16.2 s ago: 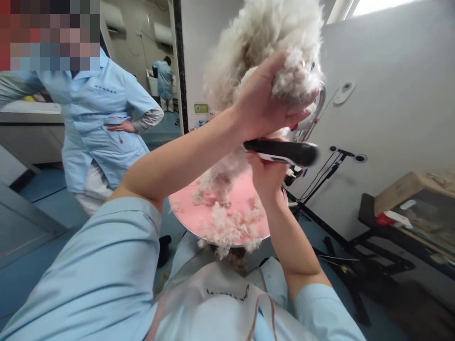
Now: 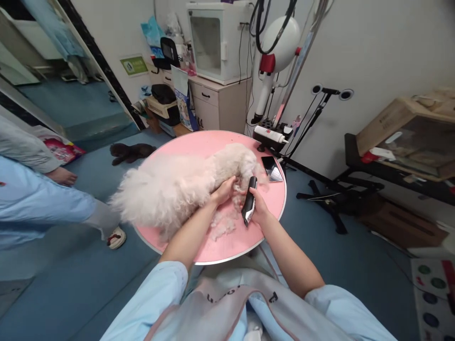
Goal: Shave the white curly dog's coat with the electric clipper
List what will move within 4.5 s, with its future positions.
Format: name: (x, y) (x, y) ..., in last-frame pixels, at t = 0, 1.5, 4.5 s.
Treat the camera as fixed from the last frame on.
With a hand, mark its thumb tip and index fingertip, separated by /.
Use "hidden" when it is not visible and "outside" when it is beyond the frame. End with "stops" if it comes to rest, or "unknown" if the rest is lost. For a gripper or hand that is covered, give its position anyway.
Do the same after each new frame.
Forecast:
black and white electric clipper: (250, 201) (244, 245) (256, 278)
white curly dog: (188, 185) hidden (185, 198)
right hand: (249, 186)/(245, 192) (231, 252)/(234, 246) (250, 285)/(255, 280)

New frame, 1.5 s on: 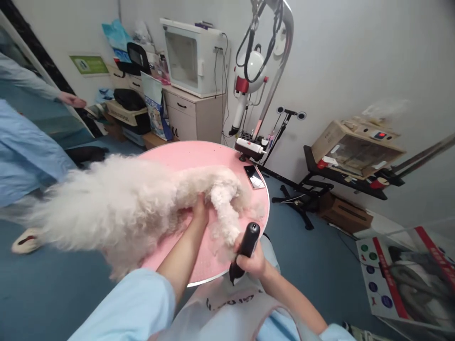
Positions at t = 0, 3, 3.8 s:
black and white electric clipper: (245, 251) (262, 281) (284, 199)
white curly dog: hidden (188, 212) (173, 210)
right hand: (234, 261)/(235, 254) (257, 289)/(261, 283) (261, 217)/(270, 201)

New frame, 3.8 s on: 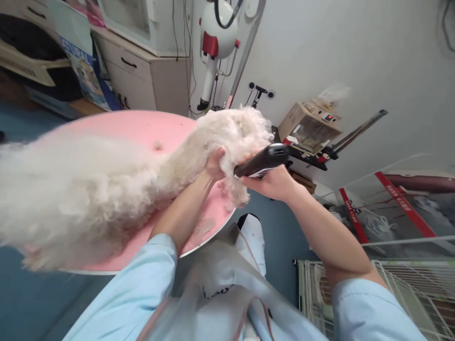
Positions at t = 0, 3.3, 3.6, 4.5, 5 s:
black and white electric clipper: (262, 161) (235, 205) (261, 186) (254, 191) (252, 187)
white curly dog: (135, 185) (151, 181) (152, 179) (170, 185) (181, 188)
left hand: (225, 138)/(235, 149) (222, 166)/(230, 180) (220, 171)/(231, 176) unknown
right hand: (240, 180)/(247, 165) (229, 210)/(231, 203) (260, 184)/(258, 181) (254, 196)/(249, 188) (248, 195)/(245, 186)

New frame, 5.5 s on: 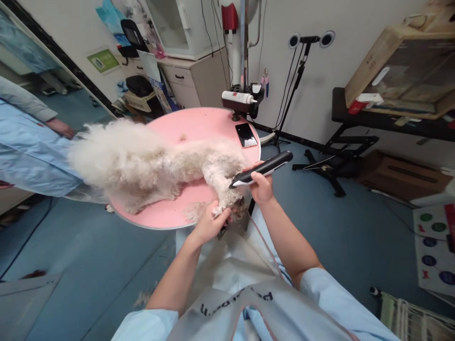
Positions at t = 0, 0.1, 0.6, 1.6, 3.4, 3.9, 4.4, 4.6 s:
black and white electric clipper: (261, 170) (254, 171) (269, 167) (244, 175) (252, 185) (249, 189) (245, 199) (261, 193)
white curly dog: (164, 166) (163, 166) (162, 165) (160, 165) hidden (175, 171) stops
left hand: (231, 209)/(229, 210) (231, 210)/(227, 214) (227, 209)/(221, 216) (223, 216)/(227, 215) unknown
right hand: (251, 174)/(254, 168) (245, 177)/(247, 170) (256, 170)/(260, 167) (234, 179)/(237, 179) (247, 189)/(245, 181) (242, 195)/(241, 185) (235, 205)/(235, 192) (250, 195)/(248, 186)

